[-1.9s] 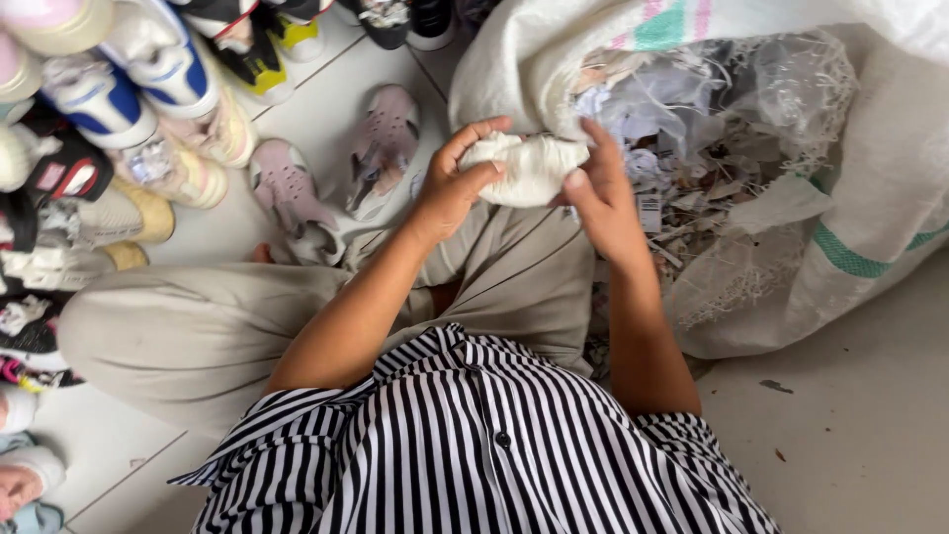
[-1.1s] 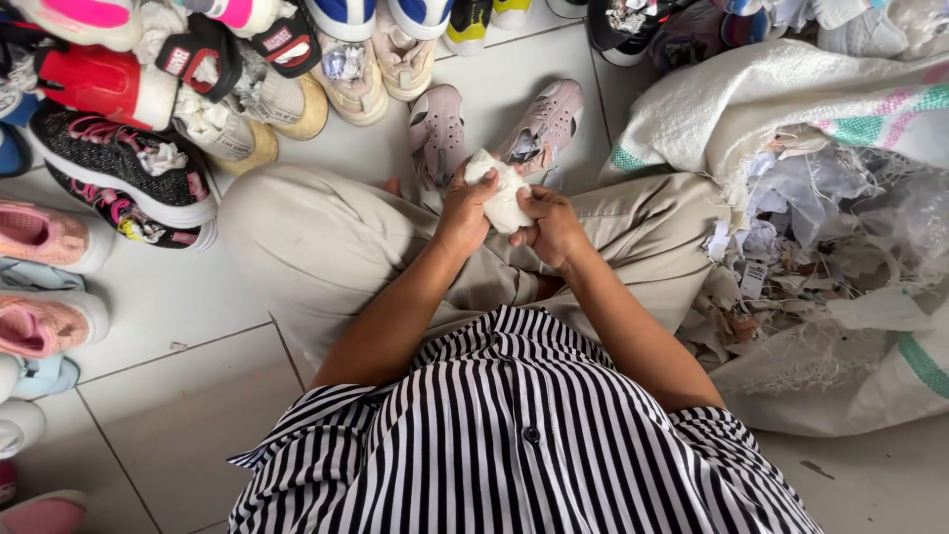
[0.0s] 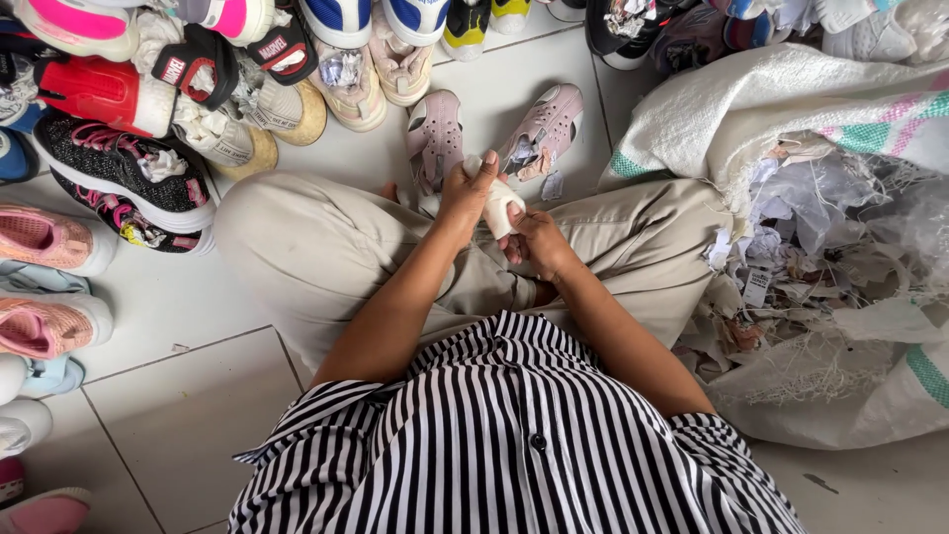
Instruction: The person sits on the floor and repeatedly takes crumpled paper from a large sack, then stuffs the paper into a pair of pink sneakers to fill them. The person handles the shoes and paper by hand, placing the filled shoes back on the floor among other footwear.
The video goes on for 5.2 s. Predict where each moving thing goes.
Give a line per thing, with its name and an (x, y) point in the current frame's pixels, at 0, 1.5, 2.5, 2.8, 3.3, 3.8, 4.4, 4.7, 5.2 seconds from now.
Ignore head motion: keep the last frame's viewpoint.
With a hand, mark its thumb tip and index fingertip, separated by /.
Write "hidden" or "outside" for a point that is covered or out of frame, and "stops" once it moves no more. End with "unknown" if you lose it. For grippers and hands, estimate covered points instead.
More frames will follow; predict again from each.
pink sneaker: (434, 142) (474, 137) (471, 124) (482, 120) (479, 119) (485, 125) (489, 146) stops
left hand: (499, 149)/(499, 172) (473, 164)/(461, 141) (478, 168)/(464, 126) (486, 163)/(477, 118) (481, 160)/(478, 121) (490, 157)/(477, 120) (487, 179)/(484, 124) (591, 179)/(628, 138) (736, 257)/(770, 237)
right hand: (509, 202)/(497, 220) (498, 233)/(522, 228) (486, 180)/(501, 164) (499, 185)/(511, 135) (502, 141)/(507, 125) (509, 184)/(518, 134) (604, 190)/(603, 158) (770, 251)/(803, 223) (779, 253)/(798, 236)

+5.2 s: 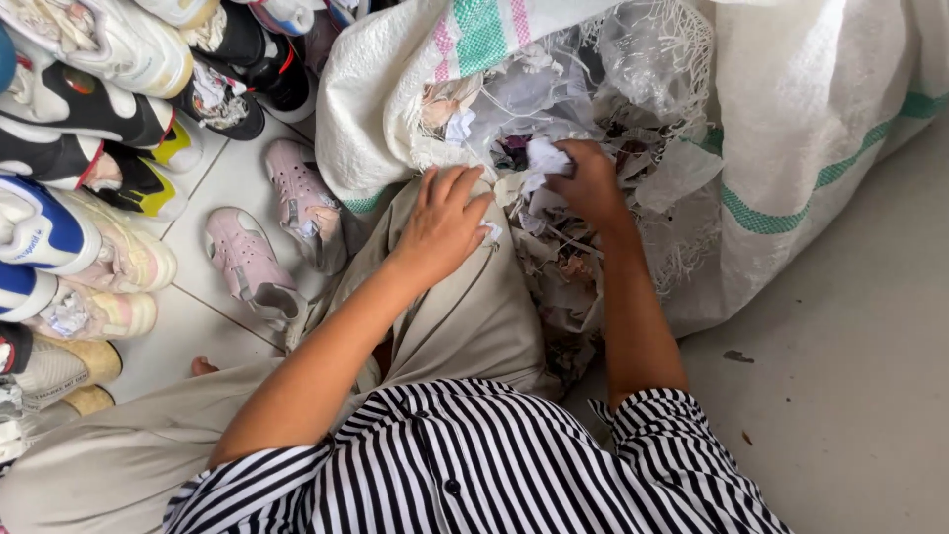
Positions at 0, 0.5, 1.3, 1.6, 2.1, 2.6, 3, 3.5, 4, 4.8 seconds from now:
pink sneaker: (252, 267) (252, 267) (252, 267) (252, 267) (241, 269) (234, 275) (230, 276) (227, 284) (224, 280) (201, 279)
bluish-white crumpled paper: (544, 160) (500, 179) (222, 353) (254, 367) (230, 311) (228, 331) (238, 329) (233, 328) (243, 319) (237, 309)
left hand: (484, 230)/(489, 196) (518, 235)/(440, 145) (269, 315)/(280, 302) (248, 345)/(293, 327) (270, 303)/(239, 304) (272, 312)/(253, 305) (259, 325)/(239, 303) (244, 300)/(239, 280) (234, 301)/(236, 286) (246, 306)/(200, 287)
right hand: (548, 178)/(553, 149) (490, 196)/(496, 185) (226, 393)/(211, 322) (283, 376)/(273, 324) (241, 299)/(251, 274) (247, 325)/(248, 293) (284, 318)/(252, 302) (271, 337)/(261, 326) (287, 313)/(261, 276) (258, 288)/(254, 261)

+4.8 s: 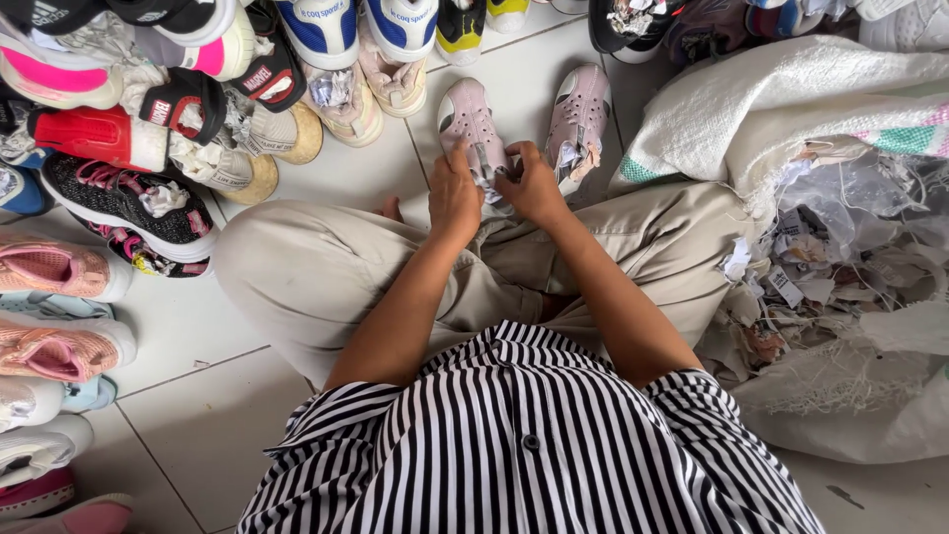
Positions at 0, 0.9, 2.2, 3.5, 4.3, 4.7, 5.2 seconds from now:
pink sneaker: (472, 138) (478, 124) (511, 151) stops
white and peach tissue paper: hidden hidden hidden hidden (872, 113) (849, 123) (867, 161)
large white woven sack: (826, 249) (826, 249) outside (905, 239) outside (930, 228) (860, 248)
left hand: (475, 185)/(458, 142) (468, 173)/(463, 147) (841, 136)/(923, 102) (823, 138)/(867, 107) (868, 115)/(854, 117) (852, 129)/(836, 125) (890, 146)/(876, 137)
right hand: (496, 177)/(509, 152) (487, 179)/(504, 155) (859, 216)/(849, 211) outside (837, 190)/(841, 201) (785, 188)/(772, 188) (832, 244)/(879, 255)

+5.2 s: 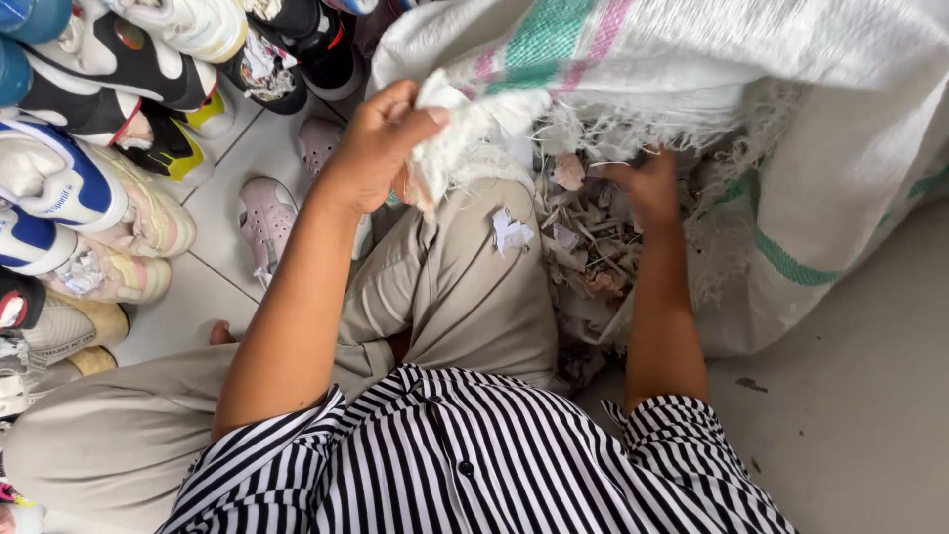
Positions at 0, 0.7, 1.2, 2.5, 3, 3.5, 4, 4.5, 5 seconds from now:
pink sneaker: (268, 227) (268, 227) (268, 227) (280, 231) (271, 239) (270, 240) (268, 247) (244, 256) (243, 261)
white and peach tissue paper: (443, 136) (228, 285) (172, 347) (331, 314) (325, 325) (334, 319) (332, 325) (312, 328) (321, 332)
grey crumpled paper: hidden hidden (517, 251) (194, 353) (173, 355) (164, 363) (185, 355) (148, 353) (158, 353)
large white woven sack: (660, 141) (657, 184) (608, 172) stops
left hand: (445, 116)/(437, 111) (187, 281)/(214, 245) (132, 332)/(159, 306) (304, 278)/(308, 281) (303, 292)/(303, 284) (305, 285)/(311, 281) (307, 289)/(305, 288) (264, 288)/(282, 295) (273, 289)/(276, 299)
right hand: (598, 166)/(663, 146) (698, 181)/(700, 156) (567, 206)/(572, 176) (316, 281)/(338, 228) (317, 288)/(286, 271) (301, 286)/(299, 288) (322, 282)/(312, 270) (295, 283)/(285, 254) (306, 272)/(264, 255)

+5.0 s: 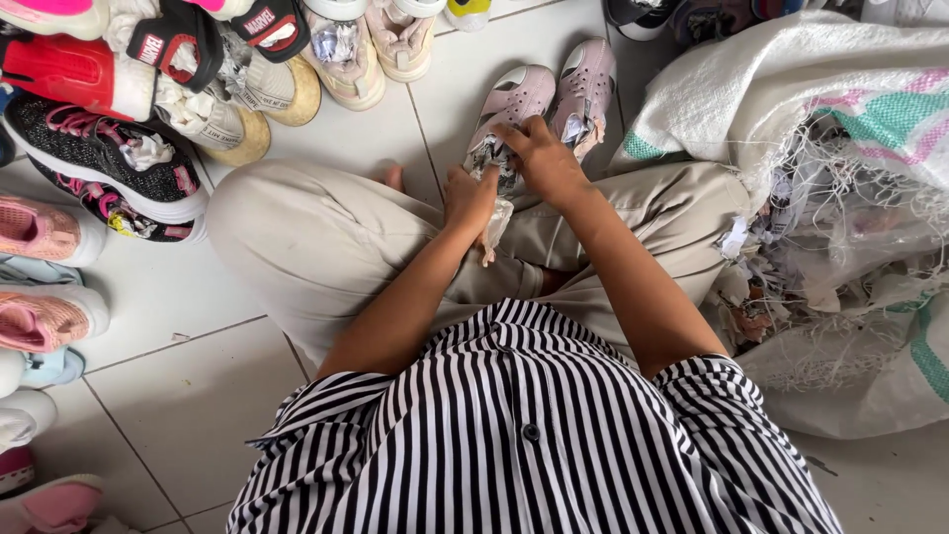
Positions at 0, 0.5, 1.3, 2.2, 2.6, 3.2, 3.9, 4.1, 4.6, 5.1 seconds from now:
pink sneaker: (506, 122) (507, 125) (483, 141) stops
pink sneaker: (581, 101) (581, 101) (581, 101) (571, 109) (571, 115) (553, 119) (575, 119) (573, 116) (562, 115) (569, 123)
white and peach tissue paper: (495, 227) (488, 231) (551, 184) (577, 145) hidden hidden (554, 150) stops
grey crumpled paper: (488, 159) (486, 185) stops
left hand: (492, 163)/(465, 173) (495, 177)/(472, 178) (549, 182)/(541, 151) (567, 131)/(574, 114) (565, 151)/(566, 103) (551, 173)/(529, 151) (532, 184)/(534, 161) (542, 180)/(539, 157) (530, 188)/(527, 154) (527, 186)/(534, 150)
right hand: (515, 166)/(496, 128) (511, 172)/(534, 124) (572, 149)/(551, 140) (577, 170)/(578, 176) (600, 161)/(596, 148) (591, 147)/(591, 131) (550, 149)/(571, 135) (550, 176)/(557, 140) (554, 163)/(549, 159) (559, 186)/(560, 158)

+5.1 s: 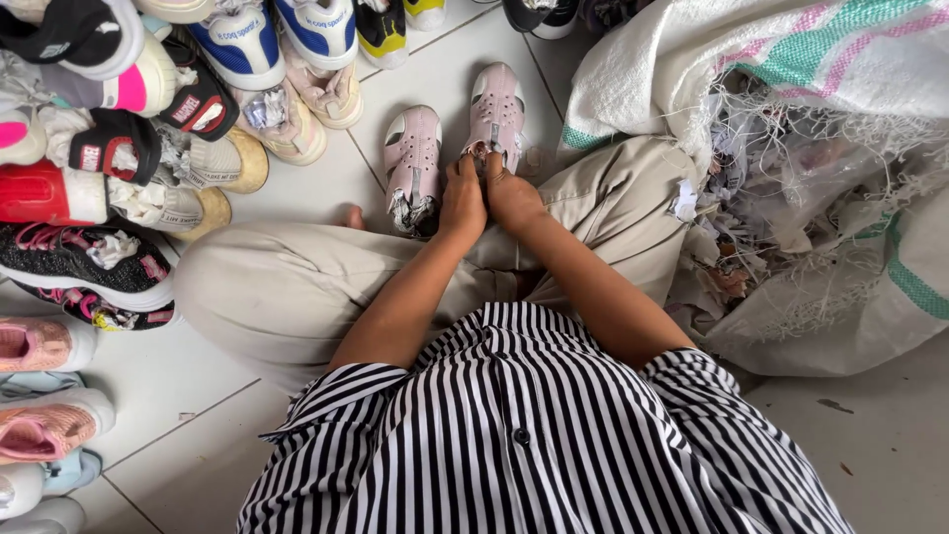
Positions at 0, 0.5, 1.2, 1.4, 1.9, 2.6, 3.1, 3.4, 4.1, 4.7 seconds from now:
pink sneaker: (494, 125) (494, 127) (476, 121) (477, 115) (464, 114) stops
white and peach tissue paper: (480, 156) (488, 163) hidden hidden hidden hidden hidden hidden (572, 155) (572, 155)
large white woven sack: (778, 178) (778, 178) (778, 178) (778, 178) (778, 178) (817, 175) (777, 174) (844, 173) (840, 184) (796, 204)
long beige paper scrap: hidden hidden hidden hidden hidden (889, 204) (889, 204) (810, 187) (778, 219) (724, 175)
pinkish crumpled paper ball: hidden hidden hidden hidden hidden (777, 282) (777, 282) (777, 282) (777, 282) (685, 306)
left hand: (471, 192)/(468, 157) (476, 189)/(470, 182) (470, 181)/(457, 161) (473, 184)/(463, 157) (557, 173)/(569, 147) (779, 161)/(794, 166) (771, 107)/(795, 106) (761, 120)/(785, 111) (729, 225)/(753, 229) (695, 331)/(707, 305)
right hand: (499, 185)/(494, 159) (506, 181)/(483, 173) (511, 154)/(516, 132) (477, 174)/(478, 161) (793, 223)/(794, 210) (868, 270)/(865, 285) (777, 232)/(778, 242) (871, 156)/(845, 149) (903, 223)/(896, 213) (745, 189)/(778, 161)

